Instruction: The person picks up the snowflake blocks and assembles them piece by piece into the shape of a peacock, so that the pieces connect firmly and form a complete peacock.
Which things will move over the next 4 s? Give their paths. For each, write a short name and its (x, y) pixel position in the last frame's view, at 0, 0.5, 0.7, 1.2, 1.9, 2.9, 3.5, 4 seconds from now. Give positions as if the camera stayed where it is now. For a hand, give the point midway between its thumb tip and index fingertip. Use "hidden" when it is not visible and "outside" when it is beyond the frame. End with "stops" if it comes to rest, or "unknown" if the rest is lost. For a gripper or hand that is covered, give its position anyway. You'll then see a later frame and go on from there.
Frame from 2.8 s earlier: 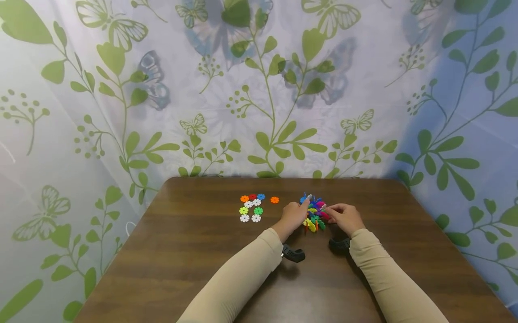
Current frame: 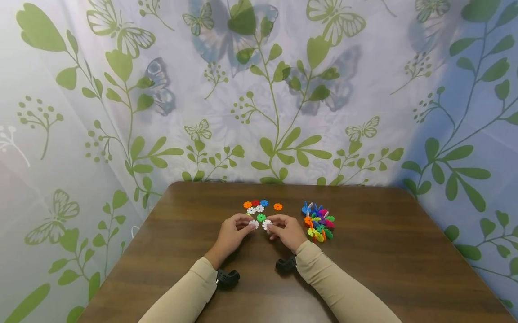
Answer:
white snowflake block: (266, 224) (264, 224) (264, 224) (264, 224) (257, 219) (259, 222) (259, 222) (261, 226)

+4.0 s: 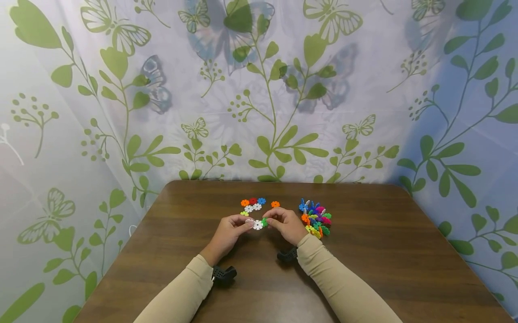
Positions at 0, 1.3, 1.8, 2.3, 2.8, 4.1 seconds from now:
orange snowflake block: (275, 205) (274, 204) (272, 215) (272, 226) (265, 224) (261, 228)
right hand: (269, 219) (275, 210) (274, 217) (272, 226) (270, 224) (266, 228)

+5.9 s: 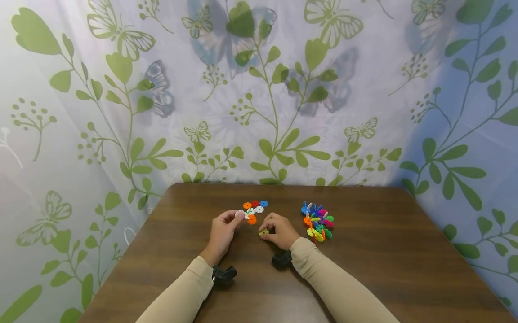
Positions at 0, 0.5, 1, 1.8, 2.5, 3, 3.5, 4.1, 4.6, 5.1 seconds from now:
multicolored snowflake block assembly: (317, 222) (317, 222) (317, 222) (317, 222) (317, 222) (317, 222) (316, 221) (313, 222) (307, 221) (298, 220)
orange snowflake block: (252, 220) (255, 228) (255, 232) (254, 237) (253, 232) (254, 234) (254, 235) (256, 235) (258, 233) (263, 228)
lime yellow snowflake block: (263, 232) (265, 217) (260, 222) (258, 226) (257, 218) (259, 221) (259, 222) (261, 223) (264, 222) (270, 218)
left hand: (246, 213) (254, 221) (257, 224) (257, 227) (255, 222) (257, 223) (258, 225) (259, 226) (262, 225) (269, 220)
right hand: (263, 234) (268, 219) (265, 222) (262, 227) (279, 217) (342, 204) (334, 222) (327, 215) (319, 209) (307, 206)

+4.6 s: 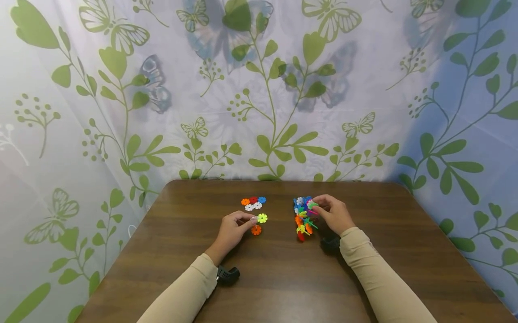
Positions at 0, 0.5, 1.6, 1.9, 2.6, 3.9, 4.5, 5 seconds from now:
multicolored snowflake block assembly: (305, 217) (296, 216) (288, 217) (287, 218) (286, 219) (286, 220) stops
orange snowflake block: (257, 230) (261, 225) (270, 223) stops
lime yellow snowflake block: (262, 218) (269, 214) (280, 213) (280, 214) stops
left hand: (260, 221) (267, 216) (279, 213) stops
right hand: (317, 205) (305, 202) (295, 204) (299, 207) (298, 206) (296, 214) stops

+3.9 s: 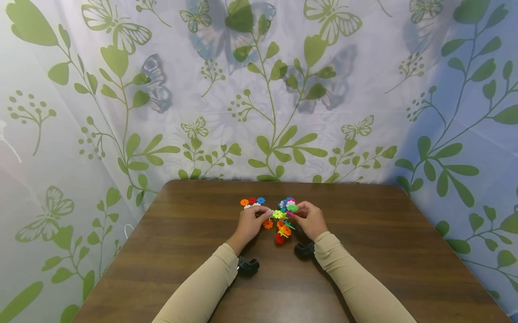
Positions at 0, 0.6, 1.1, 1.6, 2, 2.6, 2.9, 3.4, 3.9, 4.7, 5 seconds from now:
multicolored snowflake block assembly: (286, 220) (285, 221) (285, 223) (289, 222) (294, 220) (301, 220) (304, 219) stops
orange snowflake block: (268, 223) (267, 224) (266, 225) (271, 227) (276, 224) (284, 220) (290, 218) (294, 217) stops
lime yellow snowflake block: (278, 214) (277, 215) (277, 217) (283, 216) (290, 216) hidden hidden hidden hidden hidden hidden
left hand: (276, 213) (275, 214) (276, 216) (278, 214) (275, 213) (273, 214) (272, 214) (272, 214) (268, 213) (254, 211) (255, 211)
right hand: (296, 215) (295, 217) (293, 218) (300, 216) (307, 215) (316, 217) (320, 217) (324, 220) (324, 221) (308, 195) (265, 206)

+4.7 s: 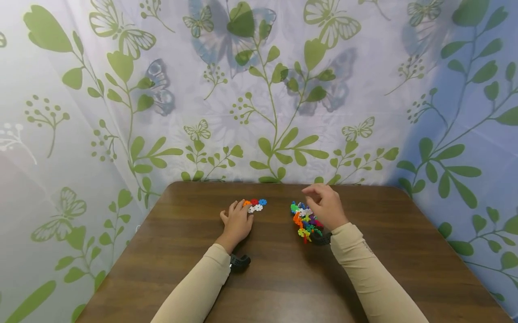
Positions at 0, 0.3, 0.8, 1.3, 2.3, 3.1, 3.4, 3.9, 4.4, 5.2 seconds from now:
white snowflake block: (252, 210) (251, 211) (250, 217) (250, 217) (254, 213) (257, 213) (258, 215) (265, 208) stops
white snowflake block: (258, 207) (258, 207) (258, 208) (257, 208) (264, 214) (264, 214) (263, 216) (264, 215) (263, 215) (262, 219)
orange snowflake block: (247, 204) (247, 204) (247, 204) (247, 204) (247, 204) (247, 204) (247, 204) (248, 209) (250, 214) (257, 219)
right hand: (308, 196) (266, 207) (261, 218) (259, 218) (269, 212) (267, 212) (266, 214) (269, 215) (268, 214) (266, 218)

